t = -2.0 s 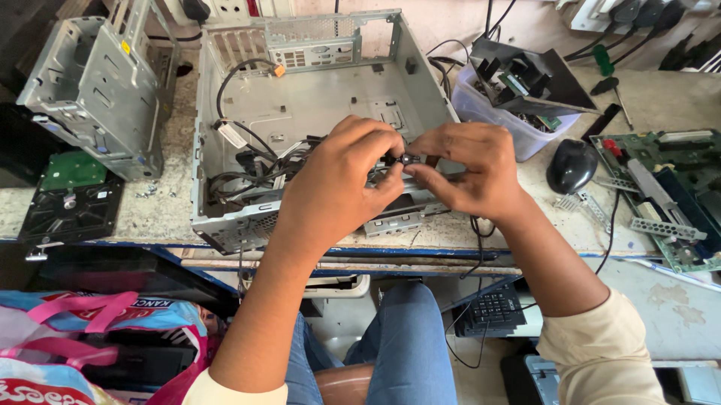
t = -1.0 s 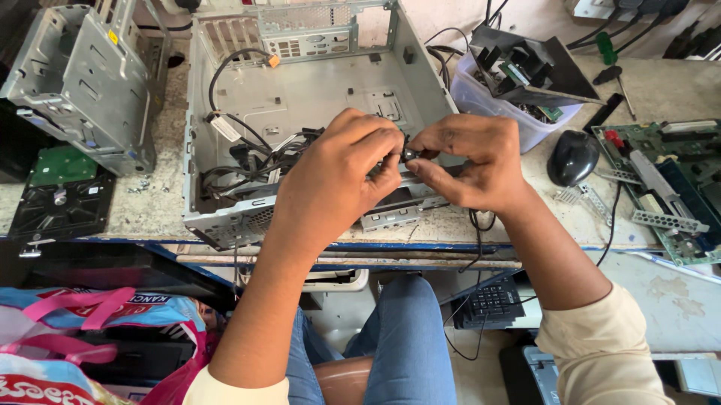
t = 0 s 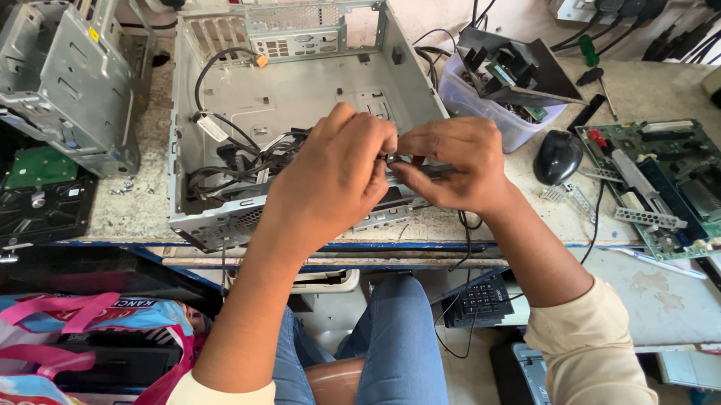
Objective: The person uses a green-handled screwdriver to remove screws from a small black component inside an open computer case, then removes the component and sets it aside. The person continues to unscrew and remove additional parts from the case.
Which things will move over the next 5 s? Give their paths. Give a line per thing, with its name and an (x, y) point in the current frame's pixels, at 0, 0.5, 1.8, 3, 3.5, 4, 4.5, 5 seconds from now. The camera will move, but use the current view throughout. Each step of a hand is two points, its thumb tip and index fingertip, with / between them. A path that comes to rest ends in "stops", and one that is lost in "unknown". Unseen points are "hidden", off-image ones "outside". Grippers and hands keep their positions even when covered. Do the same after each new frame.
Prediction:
small black plastic component: (389, 158) (394, 155) (382, 136) (385, 142) (382, 145) (375, 146) (372, 154) (380, 159)
left hand: (382, 167)/(384, 143) (383, 159)/(381, 144) (382, 153)/(365, 144) (396, 162)/(384, 125) (390, 163)/(374, 133) (382, 163)/(370, 135) (377, 173)/(367, 153) (380, 176)/(384, 141)
right hand: (397, 165)/(400, 146) (396, 160)/(403, 146) (402, 135)/(403, 128) (402, 145)/(404, 143) (404, 145)/(401, 136) (398, 152)/(393, 132) (391, 157)/(391, 152) (399, 165)/(400, 154)

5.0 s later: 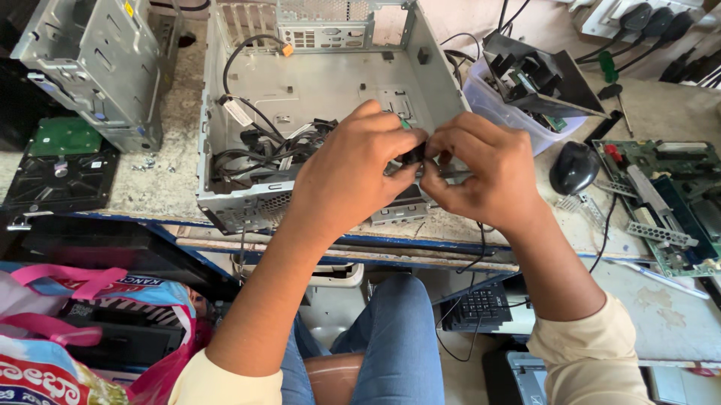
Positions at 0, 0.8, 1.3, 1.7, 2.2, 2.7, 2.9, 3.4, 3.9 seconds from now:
left hand: (411, 170)/(419, 136) (409, 173)/(420, 140) (412, 172)/(417, 140) (406, 169)/(416, 136) (398, 163)/(416, 136) (402, 161)/(413, 126) (409, 159)/(420, 118) (410, 160)/(411, 141) (407, 159)/(407, 145)
right hand: (431, 162)/(434, 150) (431, 165)/(437, 156) (427, 162)/(437, 147) (427, 159)/(445, 137) (426, 161)/(447, 134) (427, 154)/(444, 136) (429, 149)/(443, 135) (429, 152)/(433, 138) (429, 153)/(428, 140)

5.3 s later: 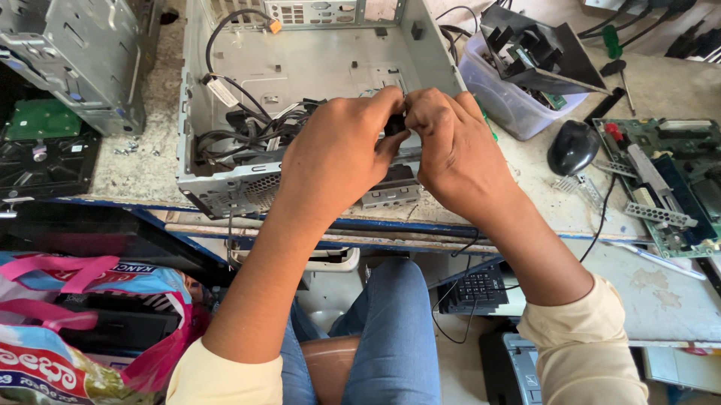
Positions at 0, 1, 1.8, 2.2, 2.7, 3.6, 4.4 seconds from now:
small black plastic component: (395, 124) (387, 96) (406, 109) (403, 115) (398, 113) (394, 117) (395, 121)
left hand: (401, 141)/(393, 109) (387, 112)/(391, 73) (397, 123)/(409, 82) (392, 122)/(395, 104) (395, 125)/(400, 84) (388, 136)/(395, 97) (399, 138)/(397, 103)
right hand: (426, 144)/(428, 121) (437, 109)/(424, 80) (417, 115)/(414, 99) (414, 122)/(411, 109) (414, 120)/(411, 104) (426, 124)/(413, 104) (416, 127)/(412, 102)

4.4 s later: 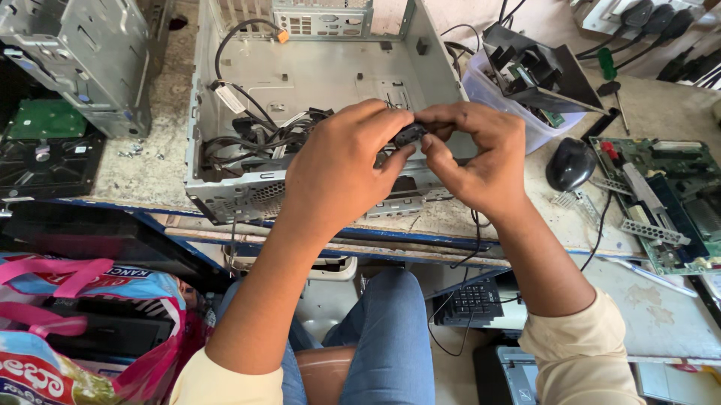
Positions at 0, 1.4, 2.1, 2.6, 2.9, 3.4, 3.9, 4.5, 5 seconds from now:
small black plastic component: (408, 135) (411, 138) (412, 129) (412, 120) (415, 120) (412, 128) (399, 129) (403, 128) (407, 138)
left hand: (412, 152)/(412, 117) (406, 156)/(413, 123) (415, 148)/(417, 101) (404, 138)/(413, 94) (409, 140)/(414, 97) (406, 137)/(419, 104) (382, 123)/(402, 104) (397, 143)/(407, 99) (397, 151)/(407, 112)
right hand: (429, 141)/(425, 116) (429, 139)/(427, 115) (430, 148)/(430, 111) (430, 132)/(431, 110) (431, 133)/(430, 108) (429, 148)/(422, 101) (421, 151)/(421, 140) (423, 155)/(418, 131) (413, 151)/(415, 135)

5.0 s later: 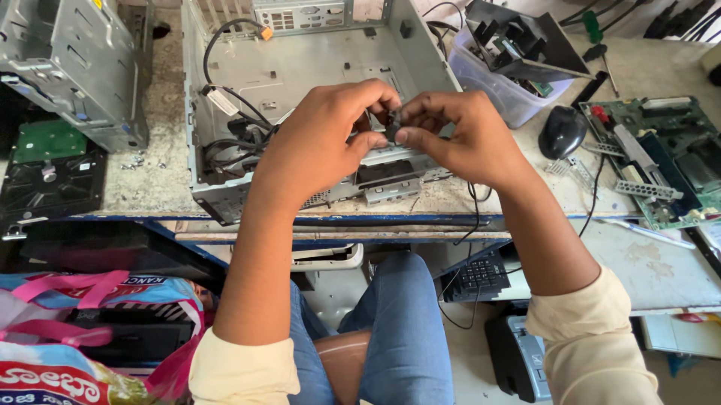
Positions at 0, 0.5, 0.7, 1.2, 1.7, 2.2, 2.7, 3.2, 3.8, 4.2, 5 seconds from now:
left hand: (385, 141)/(390, 102) (389, 152)/(398, 104) (388, 153)/(395, 107) (391, 153)/(389, 109) (386, 130)/(389, 111) (384, 135)/(385, 121) (404, 135)/(419, 124) (432, 162)/(434, 152) (445, 158)/(445, 147) (439, 160)/(435, 149) (430, 149)/(432, 139)
right hand: (400, 139)/(401, 123) (407, 131)/(402, 123) (408, 131)/(404, 125) (401, 137)/(410, 109) (419, 124)/(414, 110) (448, 98)/(439, 100) (503, 67)/(466, 75) (500, 75)/(463, 77) (516, 78)/(493, 81) (496, 136)/(473, 107) (478, 140)/(464, 107)

